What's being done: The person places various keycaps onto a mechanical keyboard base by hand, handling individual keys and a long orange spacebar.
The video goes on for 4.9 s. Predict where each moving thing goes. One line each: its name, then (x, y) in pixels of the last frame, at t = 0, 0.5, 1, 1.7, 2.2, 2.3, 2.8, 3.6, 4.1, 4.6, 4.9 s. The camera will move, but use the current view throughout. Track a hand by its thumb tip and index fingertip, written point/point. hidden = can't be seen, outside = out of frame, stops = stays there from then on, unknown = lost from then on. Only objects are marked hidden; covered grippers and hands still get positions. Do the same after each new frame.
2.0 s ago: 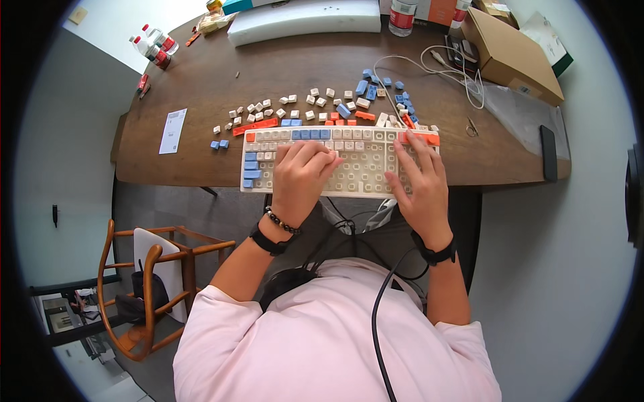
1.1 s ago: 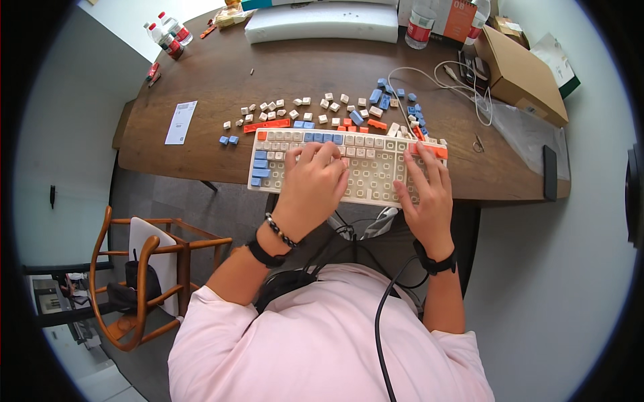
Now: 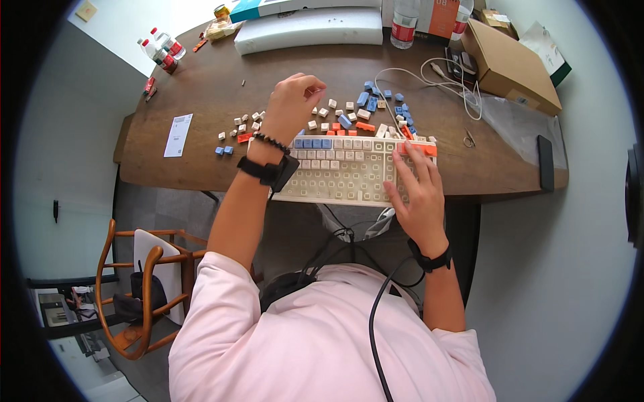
cream keycap: (319, 93) (345, 162) stops
cream keycap: (332, 104) (332, 104) (332, 104) (332, 104) (332, 104) (332, 104) (332, 104) (346, 139) (355, 163) stops
left hand: (321, 92)/(323, 86) (339, 167)/(341, 155) (342, 172)/(343, 165) (344, 171)/(338, 172) (340, 174)/(340, 171) (339, 176)/(342, 170) (329, 114)/(331, 109) (342, 120)/(345, 112) (350, 175)/(354, 167) (347, 172)/(351, 166) (347, 172)/(349, 165)

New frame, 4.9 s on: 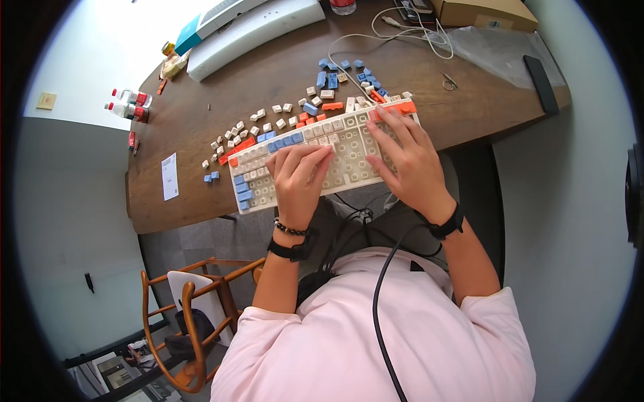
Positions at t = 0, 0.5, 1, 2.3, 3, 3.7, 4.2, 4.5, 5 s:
cream keycap: (311, 90) (311, 90) (311, 90) (306, 87) (331, 121) (345, 145) (339, 142) stops
left hand: (329, 158)/(328, 150) (329, 157)/(327, 151) (329, 168)/(332, 155) (308, 88)/(309, 81) (324, 129)/(330, 119) (337, 156)/(344, 144) (335, 156)/(338, 145) (335, 157)/(337, 146) (332, 156)/(333, 150)

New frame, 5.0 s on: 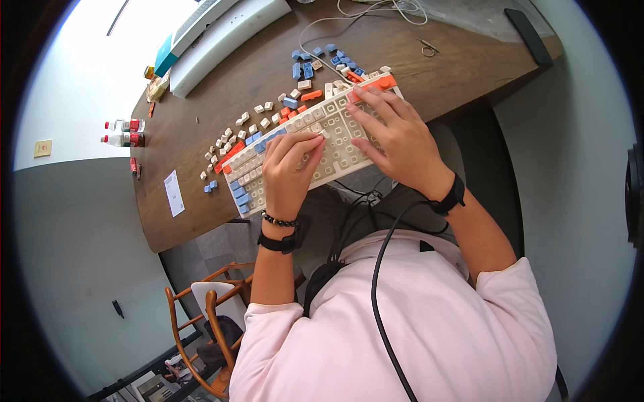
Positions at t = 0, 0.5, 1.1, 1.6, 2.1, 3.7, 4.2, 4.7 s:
wide blue keycap: (291, 103) (291, 103) (291, 103) (291, 103) (291, 103) (302, 111) (338, 145) (349, 142)
left hand: (322, 145)/(320, 139) (324, 142)/(325, 129) (324, 141)/(324, 129) (323, 141)/(323, 130) (332, 134)/(327, 137) (296, 115)/(301, 111) (329, 143)/(338, 135) (306, 161)/(303, 153)

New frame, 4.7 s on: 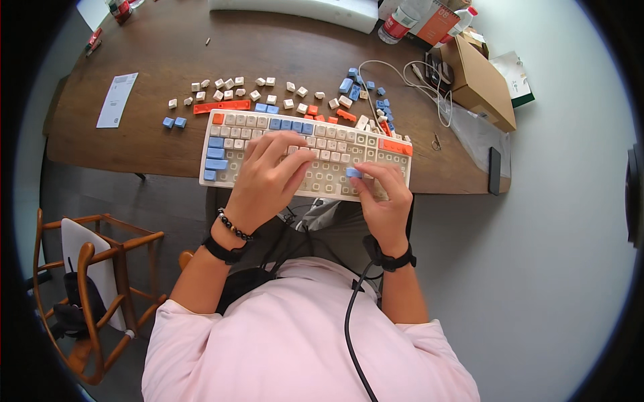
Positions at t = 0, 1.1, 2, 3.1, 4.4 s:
wide blue keycap: (353, 173) (352, 160) (353, 148) (350, 148) (354, 179)
left hand: (305, 165)/(311, 157) (296, 163)/(309, 148) stops
right hand: (354, 179)/(359, 166) (360, 169)/(361, 160) (361, 164)/(357, 150) (357, 157)/(357, 150) (359, 187)/(359, 180)

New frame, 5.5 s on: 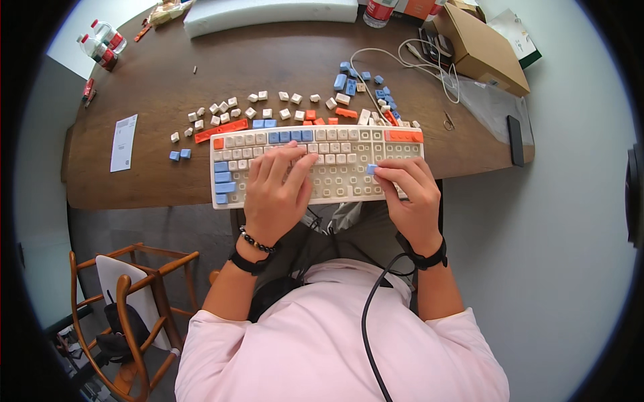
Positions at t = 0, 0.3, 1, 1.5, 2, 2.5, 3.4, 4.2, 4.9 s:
wide blue keycap: (372, 169) (368, 166) (360, 163) (346, 116) (336, 114) (326, 112) stops
small blue keycap: (174, 156) (174, 156) (174, 156) (174, 156) (174, 156) (176, 159) (232, 194) (240, 196) (240, 195)
left hand: (300, 172)/(311, 157) (301, 164)/(312, 151) (155, 148)/(158, 144) (155, 149)/(156, 143) (183, 155)/(181, 137) (184, 163)/(182, 149) (232, 202)/(228, 193) (239, 202)/(236, 197) (240, 200)/(235, 198)
right hand: (377, 179)/(377, 172) (375, 176)/(374, 168) (367, 170)/(367, 163) (353, 121)/(353, 114) (352, 113)/(350, 107) (368, 191)/(367, 186) (338, 203)/(335, 197) (342, 202)/(338, 196) (345, 196)/(339, 192)

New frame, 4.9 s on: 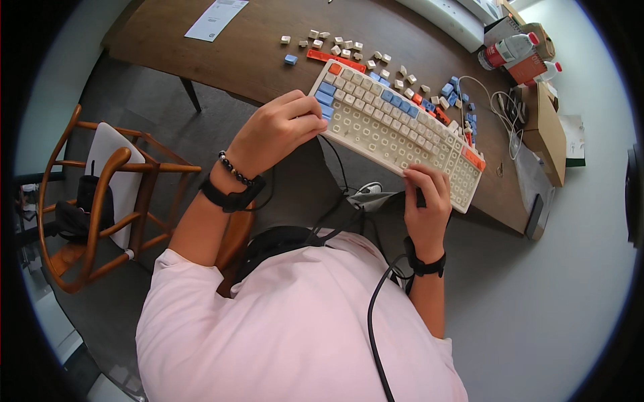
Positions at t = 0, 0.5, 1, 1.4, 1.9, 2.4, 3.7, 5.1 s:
small blue keycap: (290, 59) (290, 59) (290, 59) (290, 59) (289, 62) (337, 131) (333, 129) (318, 128)
left hand: (320, 129)/(319, 124) (322, 130)/(324, 121) (324, 132)/(321, 124) (316, 119)/(322, 111) (288, 63)/(292, 53) (327, 133)/(330, 125) (332, 122)/(331, 119) (307, 68)/(312, 63)

